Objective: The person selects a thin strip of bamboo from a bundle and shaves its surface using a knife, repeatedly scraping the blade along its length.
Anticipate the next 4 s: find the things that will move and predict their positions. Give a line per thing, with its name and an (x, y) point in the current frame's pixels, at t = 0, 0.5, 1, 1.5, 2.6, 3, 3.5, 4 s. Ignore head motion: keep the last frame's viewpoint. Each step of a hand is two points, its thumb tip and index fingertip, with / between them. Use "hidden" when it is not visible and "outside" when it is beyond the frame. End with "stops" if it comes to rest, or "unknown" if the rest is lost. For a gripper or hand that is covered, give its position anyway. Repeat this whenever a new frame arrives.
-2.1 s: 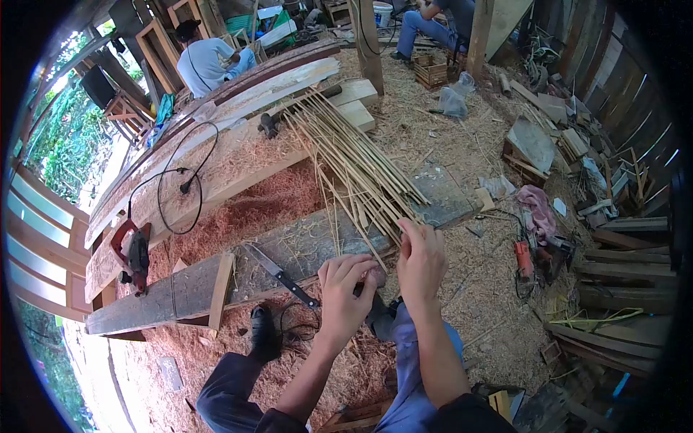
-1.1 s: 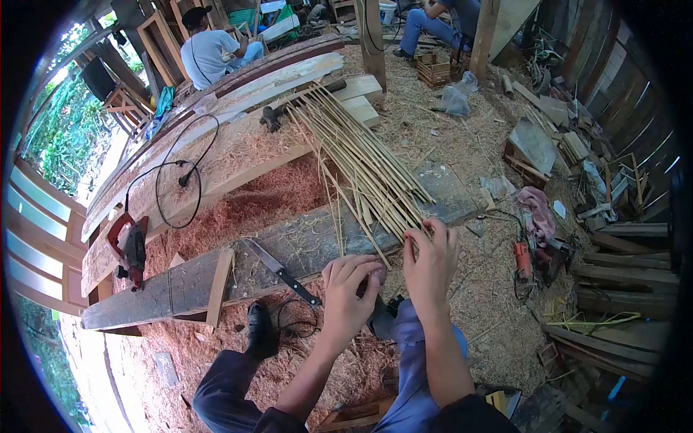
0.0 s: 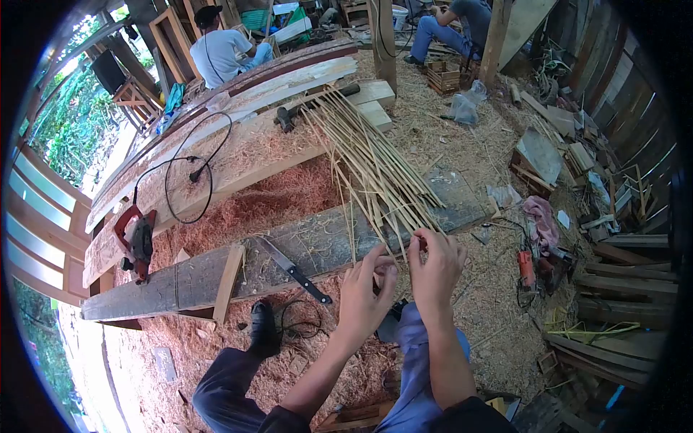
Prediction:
thin bamboo strip: hidden hidden hidden (382, 162) (215, 224) (167, 258) (203, 242) (194, 254)
left hand: (392, 269)/(389, 252) (387, 257)/(384, 245) (373, 258)/(371, 248) (380, 259)/(376, 249) (270, 299)/(275, 276) (221, 321)/(230, 312) (221, 330)/(233, 328) (223, 330)/(227, 320)
right hand: (417, 238)/(420, 233) (416, 237)/(418, 233) (427, 232)/(427, 227) (437, 228)/(438, 224) (301, 299)/(298, 286) (250, 345)/(244, 333) (240, 312)/(234, 301) (277, 287)/(273, 263)

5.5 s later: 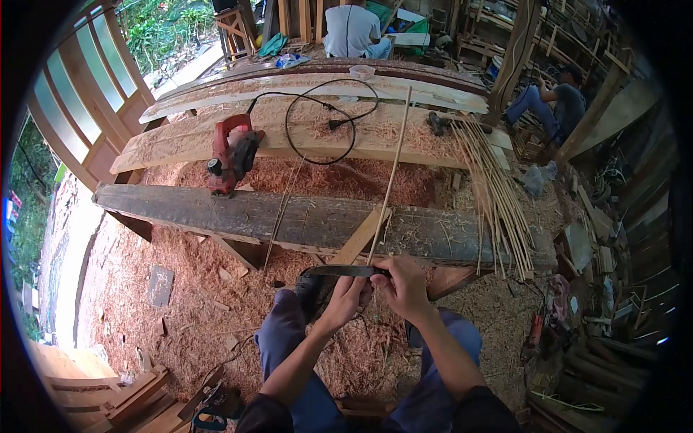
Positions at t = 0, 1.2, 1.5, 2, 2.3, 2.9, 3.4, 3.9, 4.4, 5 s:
thin bamboo strip: (391, 182) (395, 195) (381, 194) (392, 195) (406, 198) (335, 209) (385, 195) (447, 287) (327, 310) (451, 337)
black-handled knife: (355, 271) (365, 282) (381, 275) (363, 285) (364, 282) (470, 247) (363, 303) (365, 387) (457, 367) (387, 404)
left hand: (362, 268)/(370, 277) (361, 281)/(364, 291) (355, 277)/(358, 292) (366, 287)/(373, 290) (371, 286)/(371, 292) (340, 274)/(348, 284) (359, 290)/(371, 299) (375, 395)/(371, 397) (309, 414)/(325, 415) (378, 426)/(382, 421)
right hand: (370, 276)/(378, 261) (378, 288)/(390, 278) (389, 282)/(402, 273) (381, 285)/(389, 277) (381, 284)/(390, 275) (443, 243)/(443, 245) (382, 315)/(393, 296) (385, 409)/(400, 388) (485, 387)/(482, 373) outside/(423, 409)

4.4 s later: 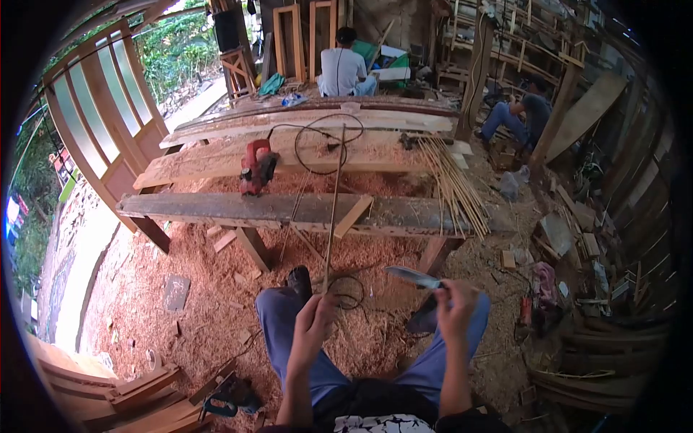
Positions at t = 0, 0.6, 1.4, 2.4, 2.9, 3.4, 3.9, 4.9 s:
thin bamboo strip: (334, 214) (409, 240) (354, 228) (356, 246) (368, 241) (396, 259) (378, 283) (378, 275)
black-handled knife: (427, 281) (379, 301) (400, 297) (464, 261) (406, 293) (386, 299) (416, 270) (399, 279)
left hand: (322, 299)/(333, 304) (372, 321)/(376, 321) (350, 296)/(358, 290) (334, 314)/(333, 309) (359, 301)/(364, 296) (369, 311)/(372, 305) (354, 316)/(352, 312) (362, 309)/(365, 304)
right hand: (445, 279)/(445, 280) (391, 307)/(401, 296) (409, 302)/(415, 301) (461, 270)/(465, 268) (419, 299)/(425, 293) (402, 302)/(406, 294) (428, 274)/(432, 272) (411, 286)/(416, 280)

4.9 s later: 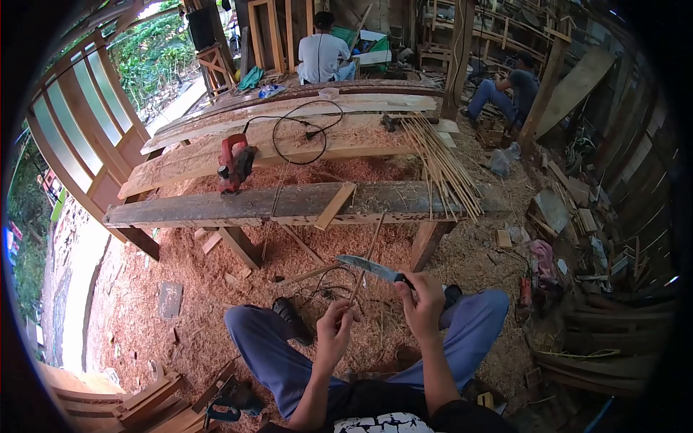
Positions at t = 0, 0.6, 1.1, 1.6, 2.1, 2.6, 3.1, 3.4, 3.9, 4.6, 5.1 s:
thin bamboo strip: (364, 268) (320, 271) (362, 258) (366, 275) (349, 274) (366, 284) (342, 290) (364, 289) (357, 296) (369, 286) (356, 293)
black-handled knife: (386, 273) (447, 224) (363, 293) (358, 302) (368, 298) (364, 304) (401, 284) (357, 311) (392, 283) (362, 297) (379, 279)
left hand: (349, 307)/(352, 301) (316, 307)/(318, 308) (349, 297)/(357, 299) (351, 305)/(355, 319) (342, 297)/(349, 306) (355, 307)/(359, 319) (337, 308)/(342, 316) (347, 306)/(353, 318) (344, 309)/(342, 327) (354, 304)/(359, 316) (339, 300)/(346, 317)
right hand: (398, 281)/(404, 272) (447, 238)/(451, 239) (376, 298)/(382, 291) (376, 300)/(383, 290) (380, 299)/(389, 293) (375, 305)/(384, 295) (411, 290)/(416, 287) (369, 314)/(377, 303) (396, 288)/(407, 279) (377, 299)/(384, 289) (404, 277)/(409, 271)

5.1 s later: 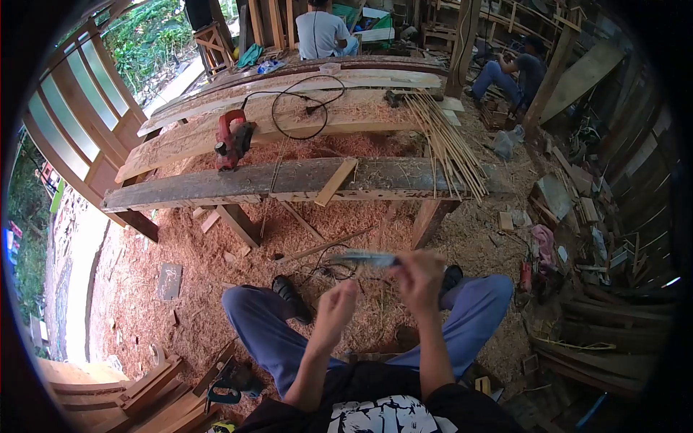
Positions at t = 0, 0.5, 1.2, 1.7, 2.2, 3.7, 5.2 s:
thin bamboo strip: (357, 273) (338, 264) (333, 270) (368, 286) (315, 279) (354, 276) (366, 288)
black-handled knife: (381, 259) (399, 259) (387, 272) (368, 267) (438, 229) (346, 289) (369, 284)
left hand: (340, 280)/(347, 297) (333, 270)/(344, 275) (329, 273)/(337, 285) (361, 295)/(366, 302) (309, 293)/(315, 306) (350, 291)/(357, 298) (357, 301)/(360, 310)
right hand: (408, 257)/(413, 251) (413, 263)/(418, 256) (398, 278)/(406, 269) (386, 270)/(392, 259) (455, 240)/(457, 234) (362, 290)/(366, 280) (384, 284)/(389, 272)

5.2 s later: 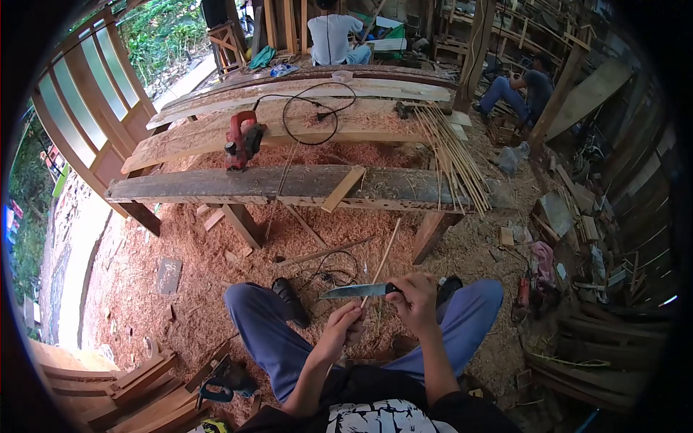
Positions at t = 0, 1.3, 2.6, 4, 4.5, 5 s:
black-handled knife: (371, 290) (366, 290) (354, 296) (359, 293) (386, 290) (364, 285)
right hand: (387, 291)/(392, 280) (382, 293)/(386, 279) (367, 299)/(373, 286) (374, 296)/(383, 280) (395, 294)/(404, 283) (378, 291)/(391, 276)

